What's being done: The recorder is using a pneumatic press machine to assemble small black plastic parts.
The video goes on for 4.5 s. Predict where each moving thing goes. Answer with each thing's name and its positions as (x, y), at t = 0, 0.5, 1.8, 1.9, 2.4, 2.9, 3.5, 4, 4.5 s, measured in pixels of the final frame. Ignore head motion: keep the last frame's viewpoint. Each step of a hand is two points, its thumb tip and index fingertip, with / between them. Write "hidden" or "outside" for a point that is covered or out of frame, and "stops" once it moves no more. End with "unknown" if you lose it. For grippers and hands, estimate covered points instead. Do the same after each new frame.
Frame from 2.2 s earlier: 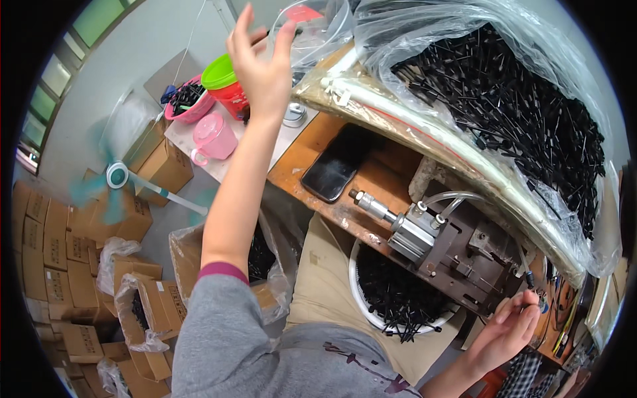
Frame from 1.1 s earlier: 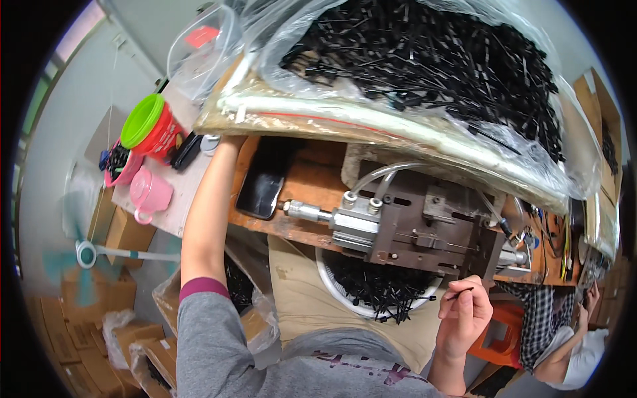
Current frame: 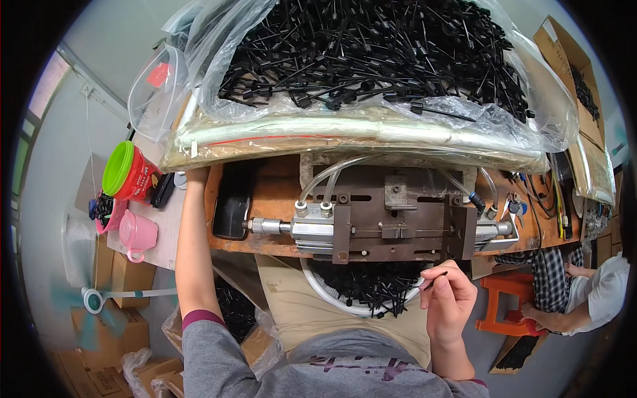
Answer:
black plastic applicator stem: (434, 279) (432, 275) (401, 296) (400, 296) (401, 298) (401, 299) (404, 257) (399, 226) (401, 224)
left hand: (202, 138)/(199, 133) (163, 185)/(170, 177) (379, 335)/(386, 316) (380, 336)/(387, 316) (384, 336)/(388, 316) (384, 336)/(388, 316) (391, 304)/(395, 286) (392, 277)/(396, 261) (395, 275)/(397, 263)
right hand: (437, 279)/(424, 274) (436, 275)/(429, 264) (421, 266)/(405, 267) (419, 268)/(404, 268) (417, 271)/(405, 272) (417, 272)/(404, 273) (416, 280)/(409, 272) (450, 256)/(446, 248) (376, 85)/(362, 59)

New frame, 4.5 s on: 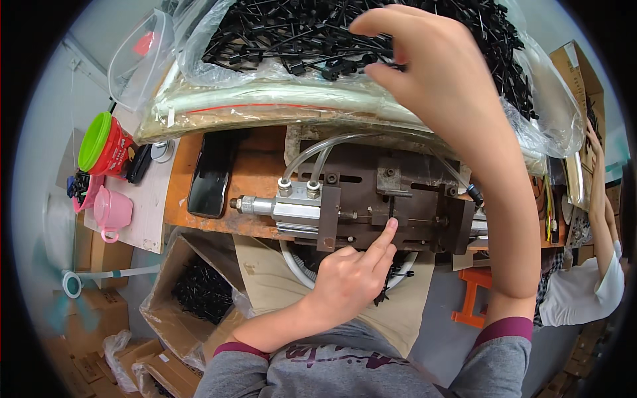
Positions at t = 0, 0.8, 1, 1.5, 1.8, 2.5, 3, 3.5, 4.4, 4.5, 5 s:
small bunch of black plastic stems: hidden (385, 32) (399, 13) outside (498, 10) (481, 230) (472, 257) (449, 282) (470, 272) (468, 267) (445, 270)
black plastic applicator stem: hidden hidden hidden hidden hidden (390, 249) (388, 217) (389, 215) hidden hidden hidden
black plastic applicator stem: hidden hidden hidden hidden hidden hidden hidden hidden (389, 215) (389, 215) (388, 234)
left hand: (381, 265)/(384, 252) (378, 308)/(384, 293) (379, 309)/(390, 288) (383, 312)/(397, 288) (385, 307)/(395, 284) (381, 297)/(384, 274) (383, 264)/(386, 248) (382, 267)/(385, 249) (377, 266)/(384, 248) (374, 268)/(383, 249) (401, 314)/(416, 290)
right hand: (382, 59)/(371, 29) (385, 53)/(383, 40) (394, 35)/(398, 29) outside (487, 1)/(482, 3) (457, 235)/(463, 218) (442, 254)/(457, 238) (425, 266)/(443, 259) (446, 266)/(455, 253) (454, 266)/(454, 256) (441, 276)/(435, 263)

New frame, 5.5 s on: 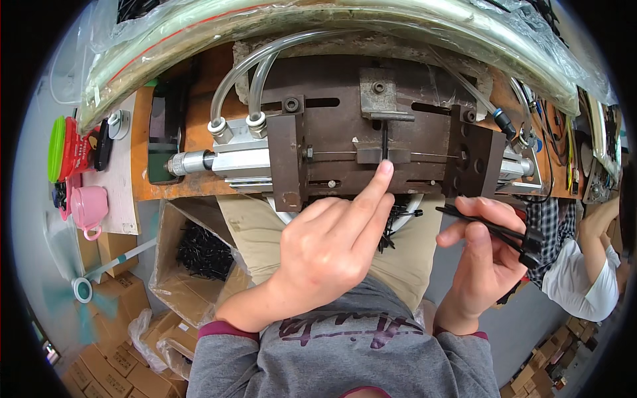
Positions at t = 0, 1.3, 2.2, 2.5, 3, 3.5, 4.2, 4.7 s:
black plastic applicator stem: hidden (489, 217) (385, 150) (384, 152) hidden hidden hidden hidden
left hand: (370, 220)/(378, 199) (374, 217)/(378, 198) (371, 284)/(371, 255) (372, 282)/(368, 259) (370, 285)/(365, 263) (368, 283)/(364, 263) (371, 291)/(370, 260) (374, 305)/(382, 263)
right hand: (469, 229)/(476, 205) (425, 283)/(493, 230) (391, 216)/(392, 205) (393, 197)/(409, 184) outside outside unknown

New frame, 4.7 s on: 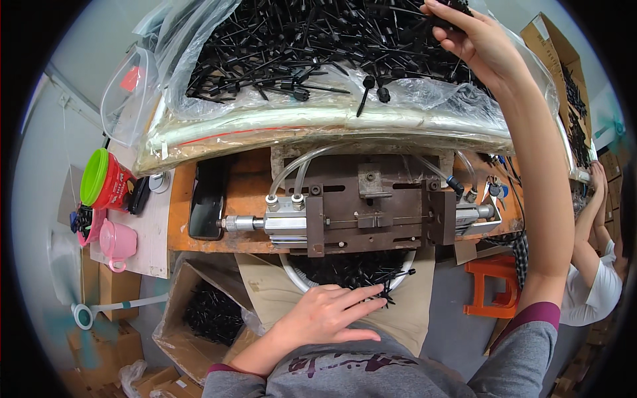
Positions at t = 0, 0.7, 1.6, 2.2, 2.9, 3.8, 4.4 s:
large bunch of black plastic stems: (446, 14) (441, 209) (459, 221) (448, 230) (448, 241) (446, 266) (431, 265)
black plastic applicator stem: hidden (394, 228) (375, 219) (374, 219) hidden hidden hidden
left hand: (377, 334)/(380, 301) (373, 246)/(378, 207) (373, 272)/(377, 254) (389, 272)/(391, 253) (376, 279)/(383, 258) (371, 268)/(375, 250) (389, 299)/(389, 271)
right hand: (432, 5)/(428, 13) (456, 192)/(428, 197) (486, 212)/(466, 207) (459, 236)/(451, 221) (440, 250)/(448, 236) (425, 266)/(436, 260) (413, 267)/(415, 257)

